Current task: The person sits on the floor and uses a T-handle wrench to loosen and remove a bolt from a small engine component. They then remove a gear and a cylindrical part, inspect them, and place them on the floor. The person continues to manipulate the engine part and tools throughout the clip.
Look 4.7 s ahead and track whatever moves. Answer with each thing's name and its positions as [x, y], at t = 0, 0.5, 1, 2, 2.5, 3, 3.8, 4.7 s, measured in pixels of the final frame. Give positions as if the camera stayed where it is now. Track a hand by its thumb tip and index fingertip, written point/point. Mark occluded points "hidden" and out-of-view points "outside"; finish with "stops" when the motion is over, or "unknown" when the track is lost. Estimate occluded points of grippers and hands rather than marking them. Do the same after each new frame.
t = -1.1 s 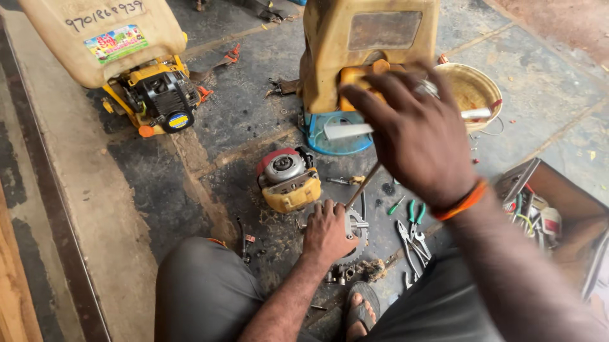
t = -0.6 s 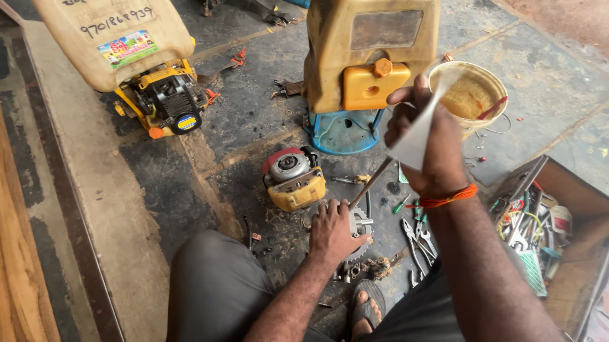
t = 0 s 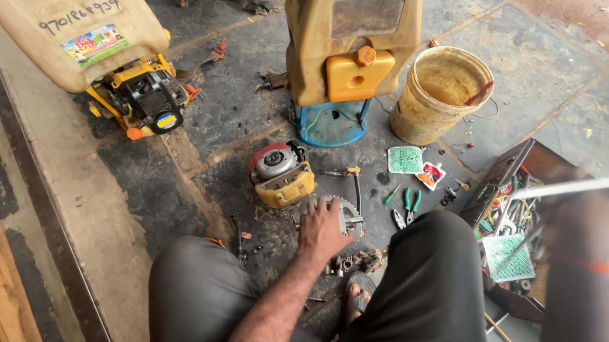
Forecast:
square metal engine housing with toothed gear: [341, 219] [342, 220] [339, 222] [332, 229] stops
left hand: [352, 239]/[332, 197] [354, 240]/[332, 200] [355, 251]/[328, 202] [318, 252]/[313, 239] [314, 248]/[308, 234] [315, 246]/[307, 231] [315, 245]/[308, 231] [315, 247]/[310, 236]
right hand: [572, 168]/[545, 185] [458, 280]/[456, 286] [514, 241]/[516, 228] [352, 225]/[354, 222] [339, 217]/[346, 214] [339, 219]/[344, 211] [339, 220]/[336, 211] [338, 224]/[346, 212]

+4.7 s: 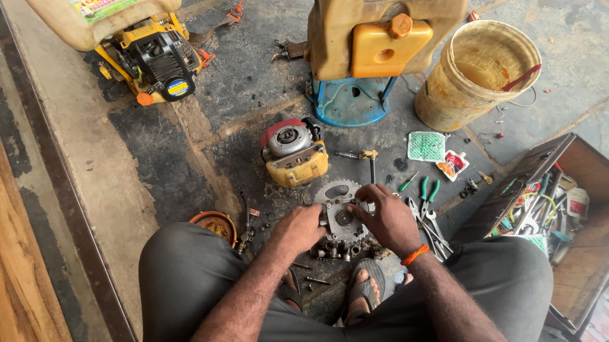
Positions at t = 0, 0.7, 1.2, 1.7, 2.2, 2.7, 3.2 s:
square metal engine housing with toothed gear: [343, 216] [344, 211] [348, 199] [344, 197] [341, 194] stops
left hand: [323, 232]/[319, 220] [324, 223]/[325, 214] [331, 206]/[327, 190] [329, 213]/[323, 207] [328, 211]/[321, 202] [333, 205]/[326, 194] [328, 204]/[322, 195]
right hand: [351, 211]/[360, 199] [354, 204]/[358, 195] [374, 186]/[372, 172] [340, 237]/[372, 202] [385, 193]/[389, 183] [345, 179]/[347, 170] [346, 177]/[355, 169]

